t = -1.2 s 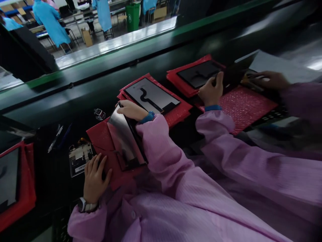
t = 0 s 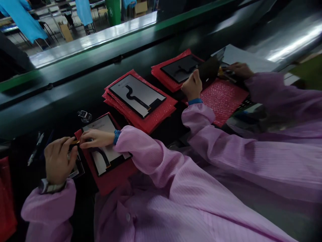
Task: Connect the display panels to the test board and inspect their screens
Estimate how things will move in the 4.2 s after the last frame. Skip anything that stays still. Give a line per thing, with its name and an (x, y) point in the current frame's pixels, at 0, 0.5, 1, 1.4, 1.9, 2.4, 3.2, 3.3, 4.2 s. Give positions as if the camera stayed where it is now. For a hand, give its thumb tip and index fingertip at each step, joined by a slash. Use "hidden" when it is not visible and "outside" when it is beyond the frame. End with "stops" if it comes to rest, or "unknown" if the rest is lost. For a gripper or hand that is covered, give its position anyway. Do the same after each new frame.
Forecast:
red bubble-wrap sleeve: (108, 155) (108, 155) (108, 155) (108, 155) (108, 155) (108, 155) (108, 155) (109, 155) (101, 154)
orange test board flex cable: (74, 143) (77, 144) (79, 145) (74, 150) (64, 161) (64, 165) hidden hidden (60, 141)
left hand: (76, 148)/(75, 140) (77, 147)/(80, 140) (81, 147)/(84, 138) (83, 148)/(85, 139) (81, 149)/(83, 150) (80, 155)/(85, 156) (62, 149)/(56, 141) (63, 152)/(41, 145) unknown
right hand: (80, 147)/(82, 148) (84, 150)/(82, 148) (90, 135)/(88, 132) (88, 152)/(85, 143) (83, 155)/(80, 149) (84, 157)/(87, 158) (93, 130)/(93, 131) (100, 121)/(99, 118) (96, 110)/(108, 112)

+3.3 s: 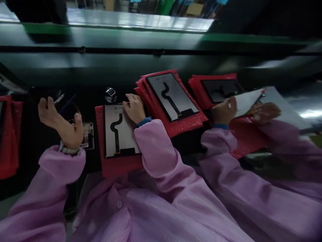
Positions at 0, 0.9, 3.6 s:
display panel with black ribbon cable: (122, 130) (127, 128) outside
red bubble-wrap sleeve: (121, 138) (124, 135) outside
right hand: (123, 102)/(122, 99) (128, 90)/(137, 97) (168, 126)/(170, 119)

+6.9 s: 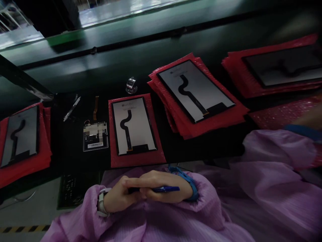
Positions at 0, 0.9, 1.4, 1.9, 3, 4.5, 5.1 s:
blue pen: (157, 190) (156, 194) (148, 143) (148, 141) (143, 170) (85, 104) (85, 104)
left hand: (148, 194)/(149, 199) (141, 197)/(150, 193) (121, 154)/(120, 144) (123, 155)/(124, 150) (126, 183)/(122, 160) (99, 109)/(93, 105) (92, 104)/(87, 99)
right hand: (142, 191)/(122, 184) (135, 195)/(120, 179) (134, 137)/(135, 137) (135, 138)/(144, 144) (135, 165)/(120, 170) (125, 126)/(125, 114) (125, 129)/(126, 107)

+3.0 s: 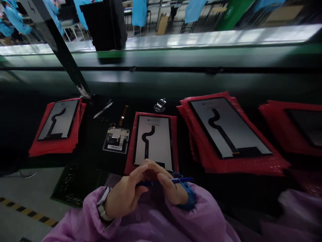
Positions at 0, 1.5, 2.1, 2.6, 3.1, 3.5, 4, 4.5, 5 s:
blue pen: (169, 181) (117, 106) stops
orange test board flex cable: (123, 116) hidden (122, 115) (127, 108) (134, 115) (138, 123) (139, 130) stops
left hand: (146, 188)/(149, 164) (128, 114)/(123, 109) (124, 108)/(120, 103) (129, 106)/(127, 112) (136, 114)/(136, 117) (139, 123)/(139, 126) (140, 132)/(140, 134) (141, 133)/(140, 134) (144, 133)/(142, 134)
right hand: (159, 174)/(140, 174) (147, 136)/(149, 126) (146, 139)/(153, 120) (146, 137)/(153, 121) (143, 137)/(151, 117) (156, 124)/(143, 131) (145, 133)/(147, 138) stops

